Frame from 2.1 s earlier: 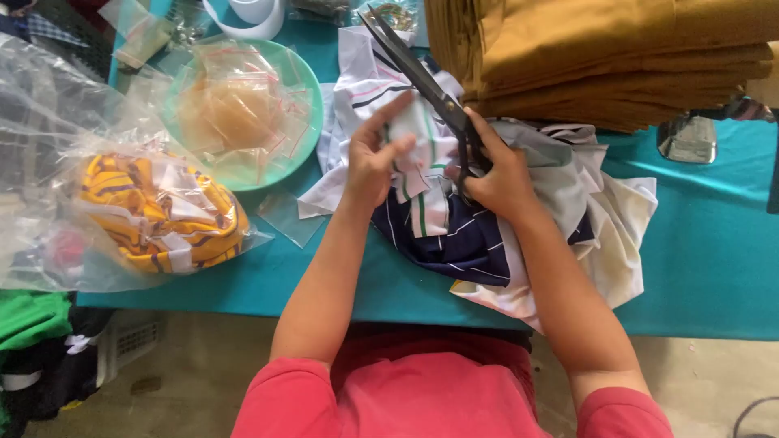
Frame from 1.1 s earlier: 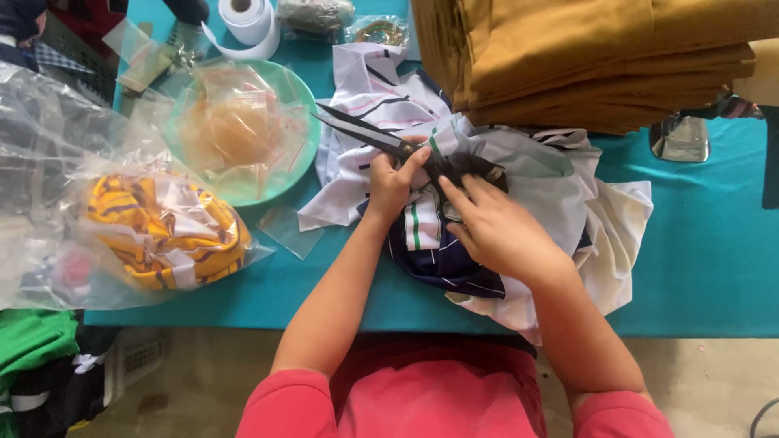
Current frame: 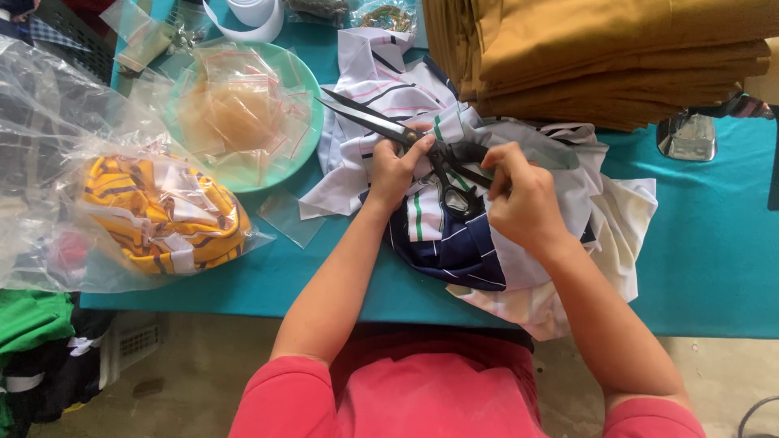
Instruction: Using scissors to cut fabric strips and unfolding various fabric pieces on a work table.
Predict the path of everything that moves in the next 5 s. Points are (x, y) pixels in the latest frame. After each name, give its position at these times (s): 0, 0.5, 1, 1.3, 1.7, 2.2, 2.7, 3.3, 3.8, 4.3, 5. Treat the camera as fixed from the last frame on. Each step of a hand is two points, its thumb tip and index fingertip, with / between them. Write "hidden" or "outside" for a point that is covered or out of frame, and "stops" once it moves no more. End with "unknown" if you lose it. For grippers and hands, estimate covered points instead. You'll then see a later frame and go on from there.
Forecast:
large black tailor scissors: (414, 137) (416, 139) (422, 144) (422, 144) (423, 146) (474, 127) (502, 163) (668, 114) (590, 187) (501, 235) (495, 245)
white fabric strip with green stripe: (425, 195) (428, 197) (430, 198) (429, 198) (431, 198) (425, 177) (421, 178) (437, 178) (430, 179) stops
large white fabric piece with green stripes: (538, 152) (538, 152) (538, 152) (538, 152) (538, 152) (494, 157) (512, 162) (531, 155) (523, 153) (533, 160) (526, 154)
left hand: (432, 138)/(429, 129) (439, 138)/(435, 131) (446, 145)/(438, 138) (445, 142)/(423, 162) (445, 143)/(423, 169) (404, 126)/(422, 113) (370, 113)/(394, 98) (446, 166)/(468, 162) (415, 148)/(439, 132) (433, 145)/(433, 121) (422, 134)/(423, 105)
right hand: (502, 186)/(486, 170) (486, 164)/(481, 209) (526, 179)/(510, 118) (478, 182)/(474, 166) (468, 202)/(469, 157) (503, 190)/(528, 124) (529, 212)/(537, 163) (638, 172)/(727, 134) (555, 266)/(552, 213) (492, 316)/(488, 256) (525, 311)/(492, 258)

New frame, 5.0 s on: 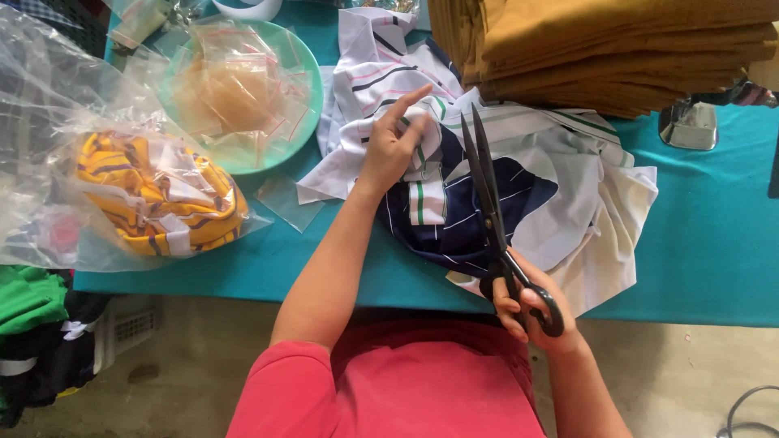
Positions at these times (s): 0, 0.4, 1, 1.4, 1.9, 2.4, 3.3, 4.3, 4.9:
large black tailor scissors: (494, 226) (488, 233) (473, 226) (467, 220) (464, 214) stops
left hand: (421, 114)/(422, 85) (423, 109)/(426, 97) (430, 123)/(430, 95) (442, 136)/(431, 86) (452, 154)/(440, 84) (455, 153)/(443, 88) (452, 147)/(445, 88) (459, 154)/(443, 84) (456, 156)/(441, 84)
right hand: (524, 291)/(491, 240) (522, 305)/(490, 251) (504, 299)/(475, 246) (492, 294)/(467, 240) (484, 287)/(461, 233) (482, 283)/(461, 231) (483, 284)/(461, 233) (478, 284)/(461, 230) (461, 277)/(463, 232)

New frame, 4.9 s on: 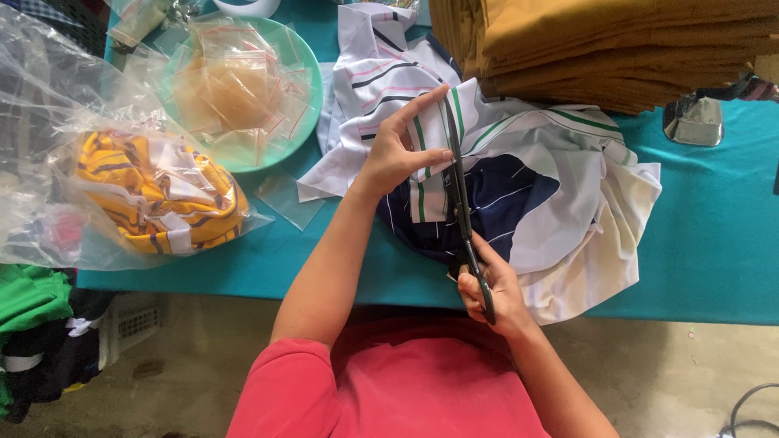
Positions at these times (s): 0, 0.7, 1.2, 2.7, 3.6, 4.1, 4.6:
large black tailor scissors: (461, 208) (459, 212) (462, 207) (464, 205) (467, 190) stops
left hand: (457, 154)/(441, 81) (443, 131)/(440, 84) (453, 157)/(437, 78) (431, 115)/(426, 100) (435, 122)/(450, 118) (434, 123)/(449, 118) (437, 129)/(449, 126)

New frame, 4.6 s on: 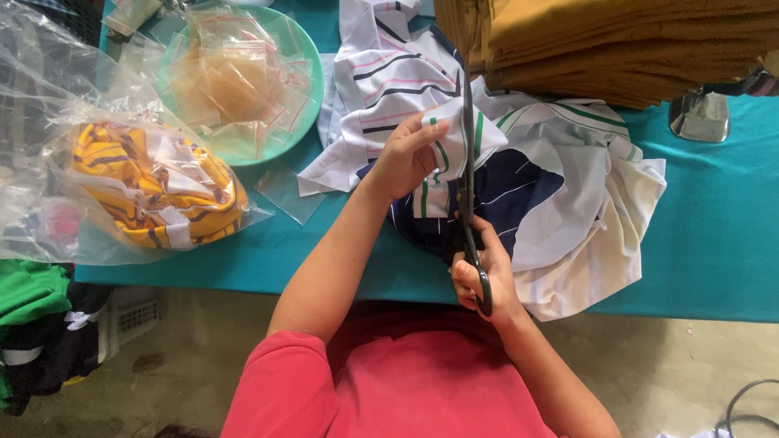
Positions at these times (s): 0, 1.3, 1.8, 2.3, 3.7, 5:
large black tailor scissors: (469, 183) (468, 181) (522, 150) (523, 153) stops
white fabric strip with green stripe: (441, 158) (440, 160) (432, 157) (434, 156) (480, 172) (442, 252)
left hand: (439, 124)/(452, 120) (446, 134)/(458, 124) (437, 110)/(439, 111) (452, 119)/(446, 119) (498, 154)/(469, 169) (441, 206)/(447, 207)
right hand: (455, 262)/(459, 216) (458, 253)/(463, 206) (530, 219)/(548, 164) (547, 197)/(547, 156) (445, 218)/(446, 205) (479, 261)/(490, 225)

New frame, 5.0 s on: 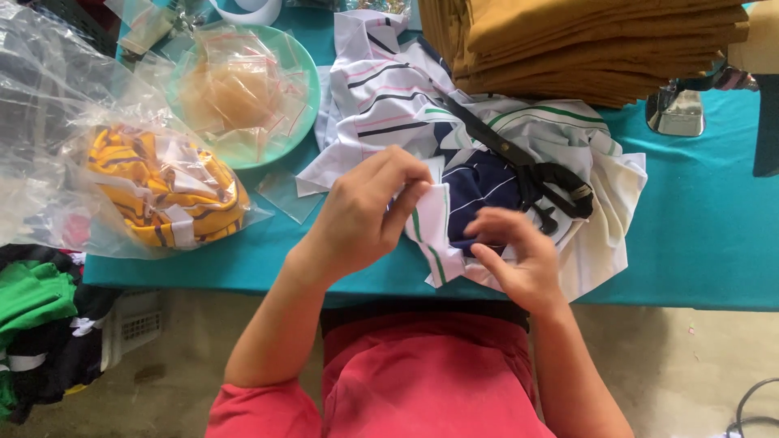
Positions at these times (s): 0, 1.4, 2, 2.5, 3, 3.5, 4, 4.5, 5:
white fabric strip with green stripe: (431, 225) (453, 219) (435, 237) (451, 216) (445, 261) (453, 262) (480, 204) (448, 167) (421, 183)
left hand: (428, 183)/(434, 183) (434, 196)/(437, 190) (424, 216)/(423, 197) (475, 281)/(480, 255) (479, 291)/(478, 213) (478, 312)/(485, 222) (404, 168)/(377, 180) (376, 127)/(372, 121) (390, 142)/(379, 112)
right hand: (471, 247)/(480, 212) (453, 237)/(448, 211) (441, 252)/(432, 233) (464, 209)/(441, 210) (427, 278)/(417, 261) (446, 283)/(437, 266) (490, 212)/(464, 193) (449, 168)/(441, 151) (423, 177)/(415, 182)

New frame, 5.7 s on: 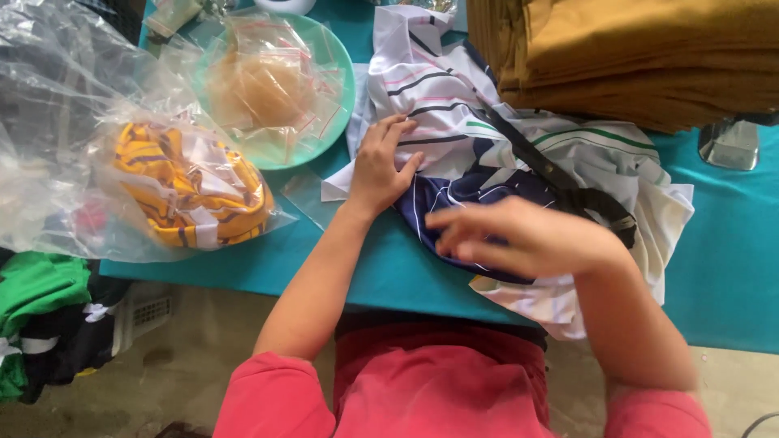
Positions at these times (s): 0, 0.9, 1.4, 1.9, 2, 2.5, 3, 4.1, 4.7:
large white fabric piece with green stripes: (572, 140) (572, 140) (572, 140) (572, 140) (572, 140) (555, 139) (554, 150) (570, 156) (570, 156)
left hand: (420, 155)/(415, 125) (418, 154)/(417, 129) (421, 154)/(418, 129) (460, 183)/(463, 150) (509, 228)/(520, 196) (490, 58)/(511, 72) (522, 183)/(512, 171) (528, 277)/(530, 234) (511, 242)/(515, 237)
right hand: (460, 252)/(424, 224) (566, 260)/(574, 206) (569, 259)/(588, 218) (574, 192)/(573, 178) (593, 193)/(594, 181) (597, 123)/(656, 87) (583, 145)/(586, 121) (586, 194)/(598, 166) (546, 184)/(563, 167)

